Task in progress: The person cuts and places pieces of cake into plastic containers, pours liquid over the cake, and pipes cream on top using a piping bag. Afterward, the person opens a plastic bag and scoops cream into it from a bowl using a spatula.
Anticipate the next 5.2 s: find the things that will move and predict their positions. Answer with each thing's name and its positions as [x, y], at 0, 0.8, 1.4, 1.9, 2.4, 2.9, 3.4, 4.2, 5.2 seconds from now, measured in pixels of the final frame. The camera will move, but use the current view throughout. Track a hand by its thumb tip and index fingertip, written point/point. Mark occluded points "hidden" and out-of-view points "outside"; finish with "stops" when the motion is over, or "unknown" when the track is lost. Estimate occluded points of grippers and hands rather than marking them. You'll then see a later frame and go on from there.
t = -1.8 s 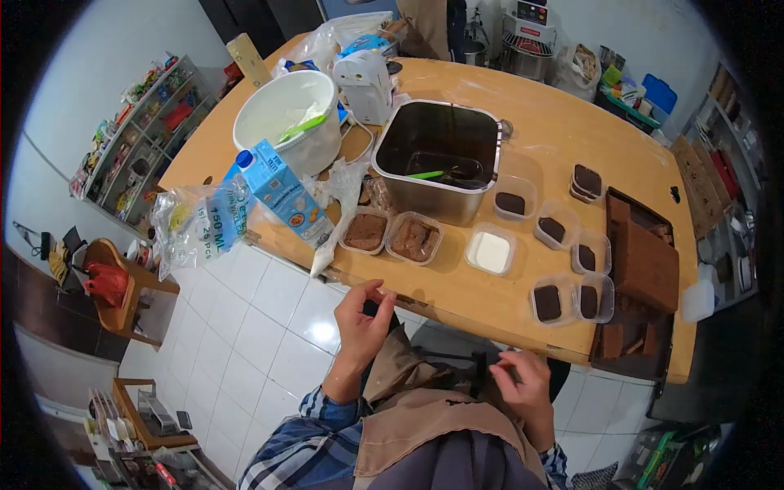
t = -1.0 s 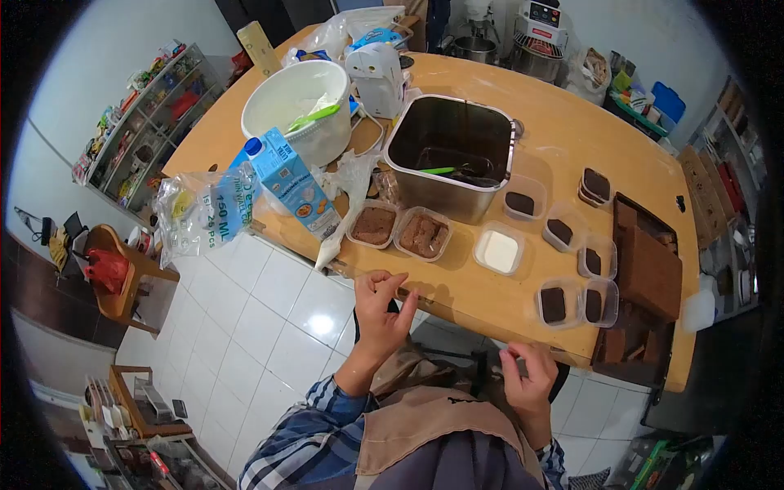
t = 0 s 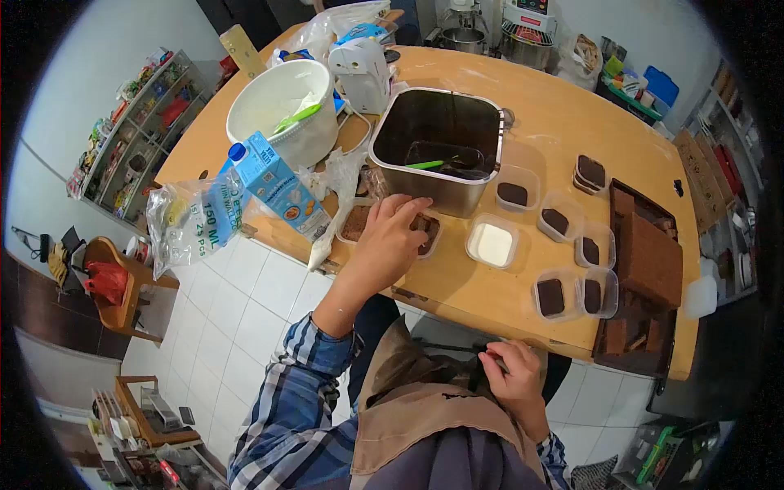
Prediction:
left hand: [416, 247]/[419, 243] [415, 252]/[416, 247] [447, 335]/[449, 331] [419, 307]/[413, 304] [371, 250]/[339, 230] [369, 250]/[340, 233] [437, 300]/[432, 293] [452, 279]/[458, 271] [459, 289]/[460, 278]
right hand: [485, 357]/[493, 349] [486, 357]/[494, 348] [485, 356]/[493, 350] [483, 355]/[491, 346] [420, 275]/[448, 228] [419, 270]/[447, 226] [550, 334]/[552, 326] [661, 357]/[665, 355] [649, 329]/[666, 325]

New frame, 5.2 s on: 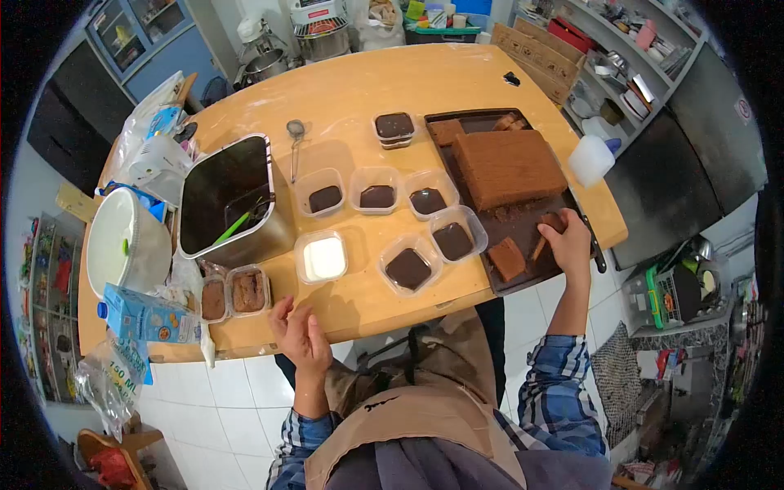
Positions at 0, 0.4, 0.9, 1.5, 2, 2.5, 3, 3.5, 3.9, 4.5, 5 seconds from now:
square chocolate cake piece: [552, 223] [554, 228] [568, 219] [554, 224] [537, 229] [424, 259] [404, 265] [402, 266] [399, 269] stops
left hand: [312, 318]/[309, 307] [351, 318]/[339, 306] [399, 317]/[373, 286] [432, 331]/[412, 299] [396, 321]/[374, 299] [413, 309]/[374, 270] [422, 303]/[374, 256] [418, 294]/[380, 250] stops
right hand: [544, 227]/[563, 211] [550, 221]/[569, 206] [587, 209]/[568, 200] [562, 216]/[559, 201] [547, 220]/[548, 202] [433, 252]/[441, 211] [410, 260]/[421, 224] [409, 261]/[418, 227] [406, 263]/[414, 243] [402, 267]/[410, 256] [423, 281]/[412, 256]

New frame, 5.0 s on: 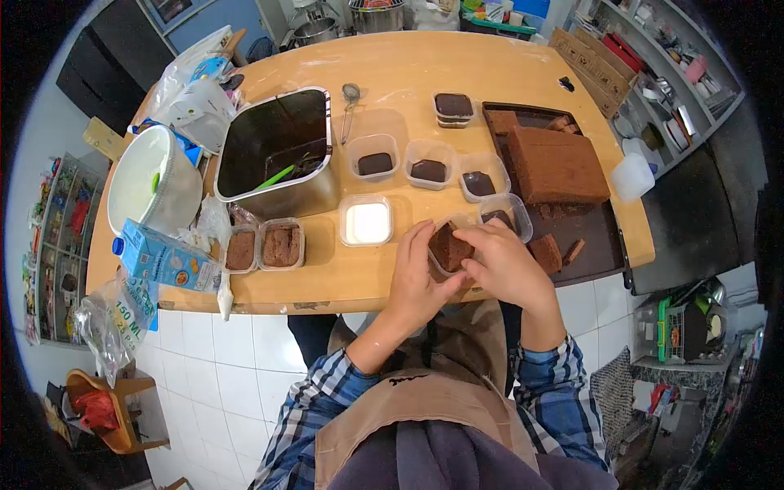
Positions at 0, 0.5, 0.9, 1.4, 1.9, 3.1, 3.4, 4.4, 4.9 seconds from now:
square chocolate cake piece: [450, 246] [449, 249] [448, 247] [449, 247] [449, 249] [441, 254] [439, 255] [444, 253] [436, 265]
clear plastic container with chocolate base: [450, 250] [450, 250] [451, 250] [453, 248] [452, 248] [441, 253] [439, 253] [443, 255] [435, 261]
left hand: [460, 274]/[434, 225] [462, 276]/[438, 232] [461, 277]/[449, 266] [463, 279]/[450, 274] [461, 277]/[445, 241] [457, 276]/[424, 228] [458, 278]/[426, 229] [455, 283]/[424, 234] [442, 295]/[429, 259]
right hand: [469, 260]/[462, 234] [473, 264]/[470, 250] [472, 265]/[472, 258] [475, 264]/[468, 258] [474, 265]/[470, 258] [461, 248]/[443, 232] [450, 256]/[442, 242] [479, 259]/[466, 243] [461, 280]/[455, 252]

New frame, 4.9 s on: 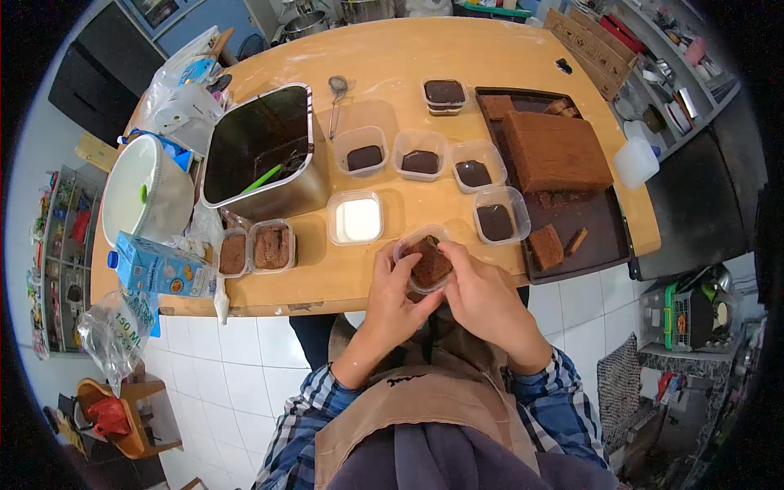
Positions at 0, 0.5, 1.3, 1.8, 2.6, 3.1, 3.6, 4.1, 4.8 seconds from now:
thin chocolate cake strip: [576, 241] [576, 241] [584, 236] [549, 234] [452, 250] [444, 276] [438, 287] [418, 274] [395, 268]
long knife with black handle: [626, 227] [626, 227] [626, 227] [626, 227] [626, 227] [626, 227] [626, 227] [625, 225] [662, 180]
left hand: [437, 293]/[421, 257] [436, 292]/[420, 259] [434, 292]/[393, 242] [435, 298]/[390, 242] [434, 297]/[406, 256] [443, 302]/[423, 255] [431, 284]/[436, 258] [408, 271]/[417, 250] [383, 268]/[392, 251]
right hand: [455, 278]/[448, 248] [450, 279]/[446, 243] [582, 235]/[595, 222] [557, 236]/[562, 217] [453, 245]/[454, 234] [451, 278]/[452, 264] [632, 222]/[639, 219] [632, 241]/[633, 245] [606, 277]/[621, 255]

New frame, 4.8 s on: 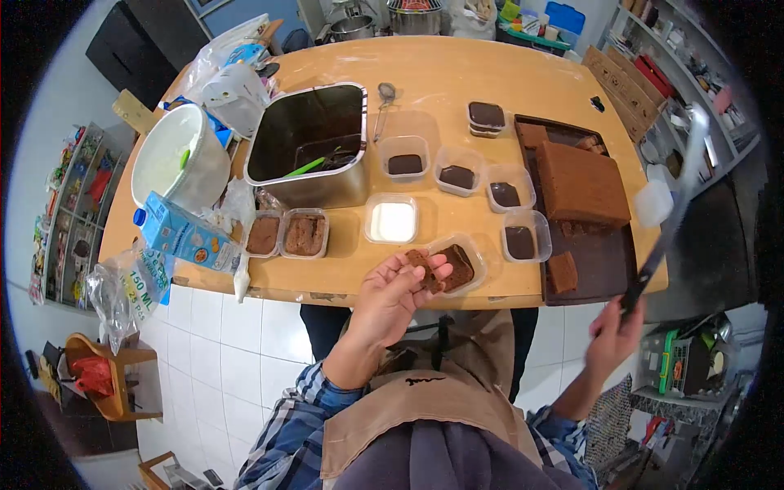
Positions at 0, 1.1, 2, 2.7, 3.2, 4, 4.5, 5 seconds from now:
thin chocolate cake strip: [425, 271] [385, 261] [388, 261] [388, 262] [390, 260] [394, 261] [411, 268] [410, 271]
long knife with black handle: [675, 220] [451, 240] [415, 275] [417, 276] [416, 277] [412, 272] [408, 262] [435, 295]
left hand: [417, 267]/[427, 253] [377, 257]/[383, 241] [377, 256]/[383, 241] [380, 257]/[384, 244] [381, 259]/[388, 244] [370, 250]/[387, 237] [389, 256]/[405, 245] [388, 261]/[405, 252]
right hand: [615, 304]/[630, 286] [482, 351]/[495, 326] [481, 350]/[488, 324] [485, 352]/[490, 327] [483, 352]/[490, 327] [482, 349]/[489, 325] [477, 342]/[483, 316] [478, 342]/[483, 317]

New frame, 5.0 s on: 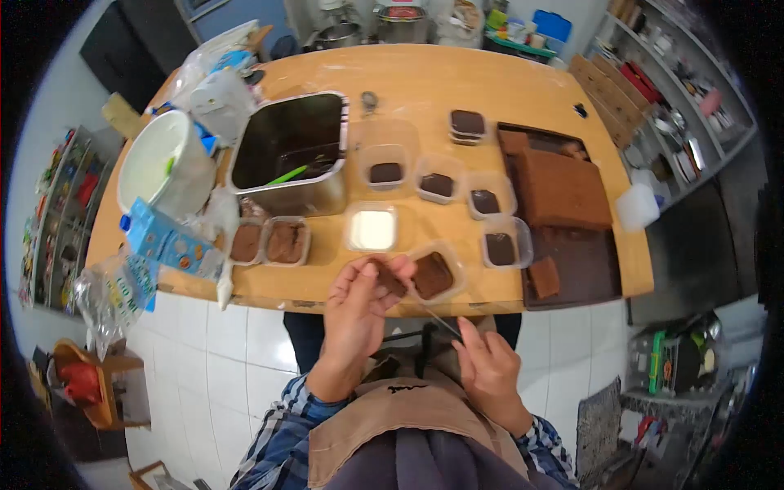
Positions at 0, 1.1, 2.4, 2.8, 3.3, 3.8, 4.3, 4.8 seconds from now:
thin chocolate cake strip: [388, 278] [424, 281] [418, 300] [418, 294] [415, 290] [420, 286] [456, 254] [435, 261]
long knife with black handle: [413, 301] [428, 263] [595, 210] stops
left hand: [367, 268]/[383, 259] [417, 262]/[424, 245] [412, 278]/[423, 259] [383, 268]/[428, 261] [370, 260]/[425, 255] [381, 272]/[420, 252] [415, 296]/[400, 252] [426, 309]/[419, 282]
right hand: [459, 348]/[462, 322] [475, 350]/[474, 328] [597, 262]/[600, 254] [597, 254]/[606, 250] [610, 255]/[623, 249] [423, 302]/[431, 276] [460, 266]/[464, 245] [440, 271]/[443, 264]

